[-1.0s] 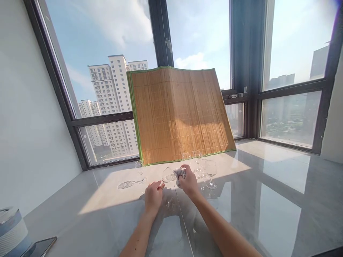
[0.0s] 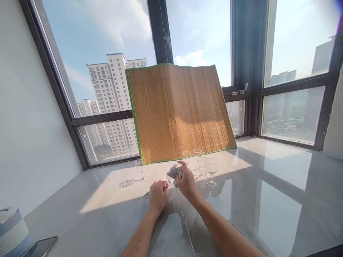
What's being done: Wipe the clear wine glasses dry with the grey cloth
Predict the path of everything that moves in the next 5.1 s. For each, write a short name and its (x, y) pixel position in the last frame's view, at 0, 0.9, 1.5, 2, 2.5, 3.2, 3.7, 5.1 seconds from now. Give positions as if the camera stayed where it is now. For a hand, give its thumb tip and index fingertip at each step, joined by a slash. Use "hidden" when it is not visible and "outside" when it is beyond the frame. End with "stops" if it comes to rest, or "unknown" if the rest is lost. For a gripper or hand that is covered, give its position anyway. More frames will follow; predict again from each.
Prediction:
grey cloth: (175, 173) (177, 170) (167, 201) (165, 197) (178, 189) (183, 184) (183, 182) (173, 179)
clear wine glass: (170, 178) (163, 175) (165, 176) (166, 174) (182, 169) (192, 167) stops
clear wine glass: (139, 168) (139, 168) (139, 168) (139, 168) (139, 168) hidden hidden (171, 181)
left hand: (165, 186)/(168, 187) (168, 188)/(169, 189) (145, 186)/(144, 179) (146, 183)/(144, 177) (148, 185)/(148, 182) unknown
right hand: (179, 175)/(177, 163) (180, 172)/(181, 161) (173, 200)/(163, 187) (168, 201)/(165, 189) (180, 188)/(180, 180) (188, 182)/(188, 177) (188, 181)/(187, 175) (178, 183)/(173, 169)

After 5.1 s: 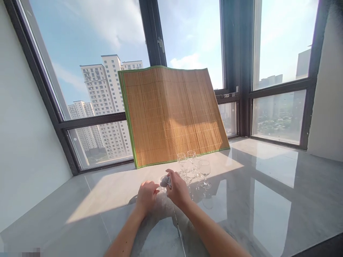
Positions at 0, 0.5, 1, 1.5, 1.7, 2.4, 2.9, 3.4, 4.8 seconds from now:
grey cloth: (166, 182) (176, 175) (173, 177) (174, 177) (174, 181) (170, 183) (174, 176) (169, 180) (218, 165)
clear wine glass: (163, 185) (163, 180) (162, 183) (160, 179) (161, 183) (163, 184) (144, 173) (144, 177) (191, 175)
left hand: (156, 190)/(160, 190) (155, 184)/(155, 187) (154, 186)/(154, 191) (153, 185)/(153, 188) (152, 186)/(154, 188) (155, 186)/(158, 187) (153, 178)/(156, 182) (155, 179)/(158, 183) (193, 189)/(186, 184)
right hand: (172, 187)/(166, 172) (181, 179)/(179, 167) (177, 180)/(176, 168) (179, 180)/(177, 169) (175, 182)/(172, 172) (172, 185)/(168, 174) (176, 177)/(177, 168) (170, 182)/(170, 170) (219, 165)/(222, 159)

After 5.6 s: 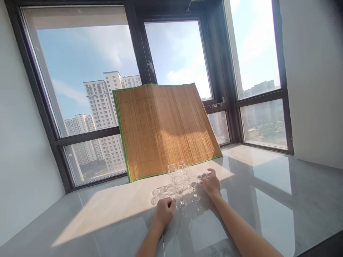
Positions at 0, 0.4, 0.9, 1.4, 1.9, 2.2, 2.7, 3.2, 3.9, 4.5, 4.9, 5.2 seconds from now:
clear wine glass: (177, 183) (177, 183) (177, 183) (177, 183) (177, 183) (177, 183) (177, 183) (177, 183) (181, 185) (135, 209) (113, 202) (114, 200)
clear wine glass: (178, 188) (178, 188) (178, 188) (178, 188) (159, 208) (134, 200) (119, 188) stops
left hand: (173, 200)/(168, 210) (176, 203)/(171, 212) (181, 208)/(183, 212) (188, 218)/(189, 206) (170, 253)/(175, 235) (142, 225)/(143, 215) (130, 206)/(126, 201) (148, 202)/(148, 201) (184, 208)/(183, 197) (143, 249)/(146, 228) (124, 224)/(123, 215) (128, 224)/(128, 217)

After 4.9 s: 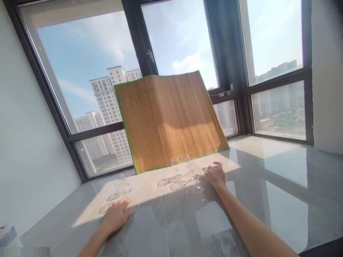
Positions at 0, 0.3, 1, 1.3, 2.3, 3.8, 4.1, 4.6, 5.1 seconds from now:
grey cloth: (210, 169) (209, 170) (207, 172) (205, 175) (203, 175) (206, 172) stops
clear wine glass: (196, 175) (196, 175) (195, 176) (172, 192) (114, 201) stops
clear wine glass: (190, 170) (190, 170) (190, 170) (190, 170) (190, 170) (160, 178) (148, 177) (143, 173) (143, 173)
left hand: (131, 209)/(131, 202) (135, 210)/(135, 204) (205, 202)/(204, 190) (180, 234)/(182, 212) (119, 226)/(122, 220) (168, 203)/(169, 193) (156, 195)/(156, 189) (160, 192)/(161, 192) (187, 183)/(183, 174)
right hand: (211, 170)/(214, 164) (210, 171)/(213, 164) (211, 172)/(216, 160) (209, 175)/(210, 162) (210, 179)/(206, 167) (210, 177)/(210, 165) stops

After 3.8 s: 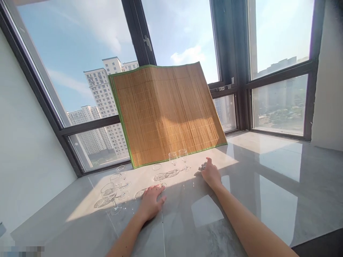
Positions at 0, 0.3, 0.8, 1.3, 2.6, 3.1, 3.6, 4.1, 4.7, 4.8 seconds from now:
clear wine glass: (173, 158) (173, 158) (173, 158) (173, 159) hidden (141, 176) stops
clear wine glass: (183, 156) (183, 156) (183, 156) (183, 156) (183, 156) (183, 156) (184, 156) (172, 181) (138, 188) (137, 188)
clear wine glass: (157, 173) (145, 172) (139, 168) stops
left hand: (165, 197)/(166, 187) (153, 190)/(153, 183) (157, 187)/(158, 186) (184, 177)/(180, 169) unknown

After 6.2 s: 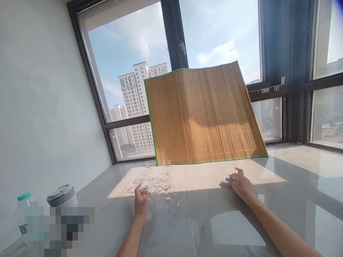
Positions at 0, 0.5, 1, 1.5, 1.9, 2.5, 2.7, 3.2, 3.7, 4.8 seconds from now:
grey cloth: (232, 178) (229, 178) (221, 178) (182, 188) (186, 176) (187, 179) (187, 179) (193, 178) (189, 180) (193, 178)
clear wine glass: (166, 183) (166, 183) (166, 183) (166, 183) (165, 185) (165, 184) (165, 183) (181, 179) (179, 173) (183, 182)
left hand: (149, 191)/(142, 184) (143, 195)/(139, 192) (162, 194)/(160, 191) (166, 194)/(162, 188) (169, 196)/(165, 190) (168, 197)/(167, 196) (168, 198)/(168, 200) (177, 189)/(179, 196) (175, 183)/(177, 188) (175, 187)/(176, 190)
right hand: (237, 182)/(236, 169) (234, 182)/(232, 168) (225, 182)/(221, 167) (188, 195)/(181, 176) (192, 179)/(187, 163) (192, 184)/(187, 169) (192, 184)/(186, 170) (196, 182)/(196, 167) (191, 181)/(195, 171) (195, 182)/(191, 168)

